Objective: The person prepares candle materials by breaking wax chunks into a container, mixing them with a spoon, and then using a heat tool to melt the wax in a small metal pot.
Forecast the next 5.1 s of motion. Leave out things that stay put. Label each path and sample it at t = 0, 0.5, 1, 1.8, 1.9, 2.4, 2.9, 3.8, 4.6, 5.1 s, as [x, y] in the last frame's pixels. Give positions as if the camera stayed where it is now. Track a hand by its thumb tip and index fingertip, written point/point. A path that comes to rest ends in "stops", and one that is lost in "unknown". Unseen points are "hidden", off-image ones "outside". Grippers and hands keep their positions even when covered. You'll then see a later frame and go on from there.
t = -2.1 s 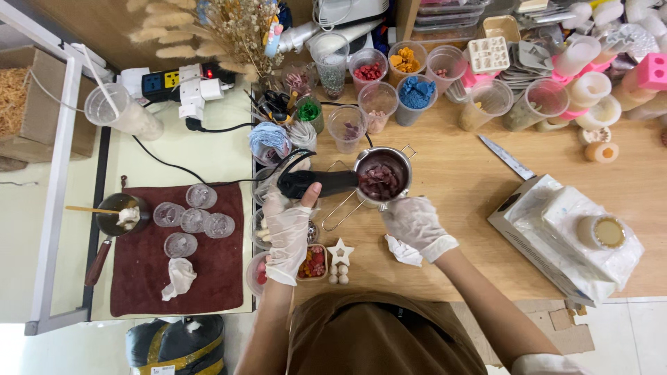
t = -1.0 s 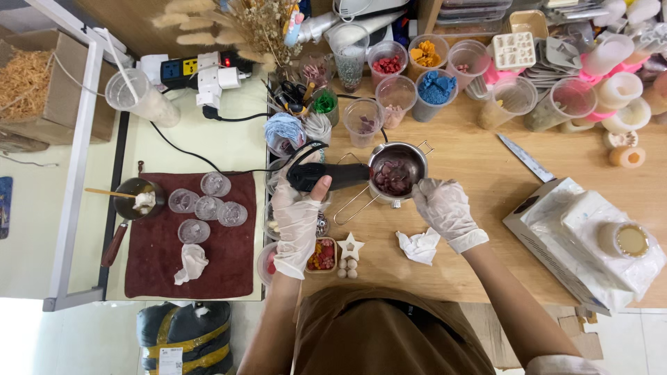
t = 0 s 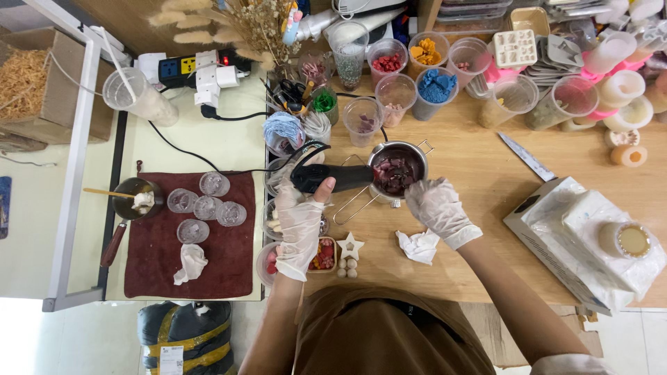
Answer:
black heat gun: [329, 177] [329, 177] [332, 178] [334, 181] [334, 181] [335, 181] [338, 182] [330, 183] [336, 183] [359, 170]
metal spoon: [409, 183] [414, 187] [418, 176] [419, 180] [419, 180] [418, 192] [416, 178] [409, 164] [414, 182] [419, 168]
left hand: [333, 181]/[315, 161] [333, 180]/[316, 161] [336, 183]/[317, 159] [339, 186]/[321, 162] [339, 186]/[319, 161] [339, 186]/[320, 166] [341, 186]/[323, 161] [334, 187]/[315, 163] [339, 187]/[319, 167] [369, 174]/[355, 152]
right hand: [409, 199]/[416, 197] [428, 177]/[431, 181] [419, 179]/[429, 185] [422, 188]/[430, 192] [422, 181]/[433, 186] [430, 187]/[423, 192] [423, 180]/[423, 193] [418, 164]/[406, 156] [427, 177]/[417, 178] [433, 172]/[425, 171]

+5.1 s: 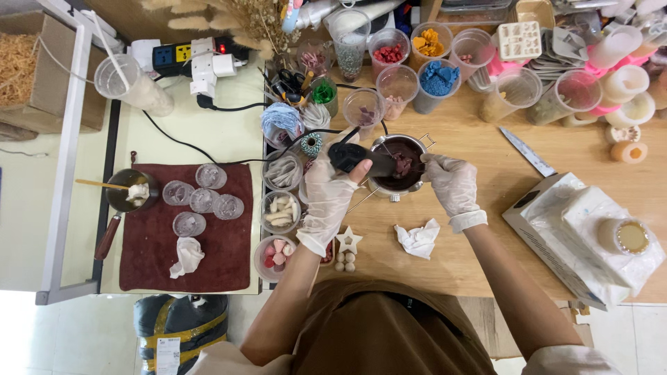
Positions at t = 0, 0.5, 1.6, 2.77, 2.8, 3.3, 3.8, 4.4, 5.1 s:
black heat gun: [359, 160] [365, 156] [362, 165] [369, 161] [369, 161] [367, 160] [339, 151] [350, 162] [352, 166]
metal spoon: [419, 159] [419, 160] [420, 176] [421, 176] [421, 176] [422, 175] [407, 159] [414, 181] [413, 186]
left hand: [369, 164]/[354, 141] [377, 158]/[360, 128] [371, 165]/[358, 141] [382, 163]/[368, 138] [382, 163]/[368, 138] [376, 161]/[361, 135] [347, 150]/[329, 126] [359, 163]/[346, 137] [362, 164]/[347, 141]
right hand: [433, 163]/[425, 162] [428, 165]/[423, 158] [429, 181]/[425, 180] [428, 183]/[422, 171] [428, 183]/[421, 171] [429, 185]/[421, 170] [413, 163]/[406, 149] [420, 190]/[416, 179] [417, 195]/[413, 181]

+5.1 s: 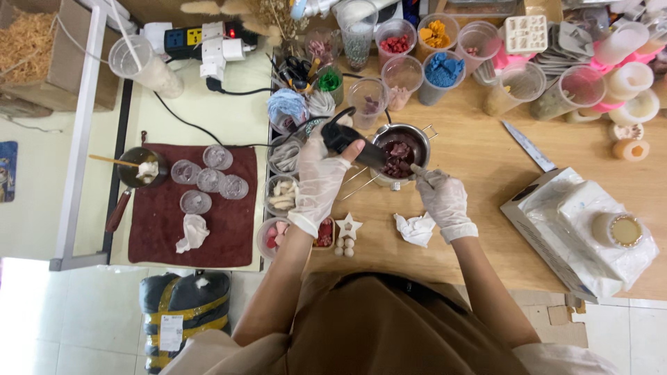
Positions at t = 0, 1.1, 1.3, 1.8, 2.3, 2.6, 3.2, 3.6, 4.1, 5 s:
metal spoon: [415, 171] [414, 172] [417, 171] [415, 169] [414, 169] [414, 169] [413, 147] [418, 154] [407, 139] [424, 148]
right hand: [418, 181]/[415, 167] [418, 182]/[412, 167] [419, 182]/[413, 172] [417, 182]/[414, 166] [417, 184]/[413, 166] [417, 184]/[414, 167] [422, 154]/[418, 138] [424, 164]/[417, 149] [418, 146]/[408, 130] [432, 151]/[426, 146]

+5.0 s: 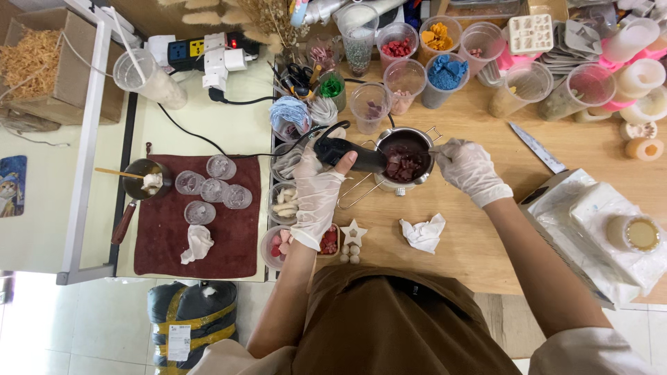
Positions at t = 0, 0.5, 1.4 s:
black heat gun: [349, 155] [355, 158] [376, 151]
metal spoon: [428, 154] [424, 170] [420, 177]
left hand: [355, 155]/[339, 135] [361, 157]/[346, 134] [384, 151]/[370, 126]
right hand: [436, 156]/[430, 152] [431, 171]/[427, 167] [437, 171]/[429, 172]

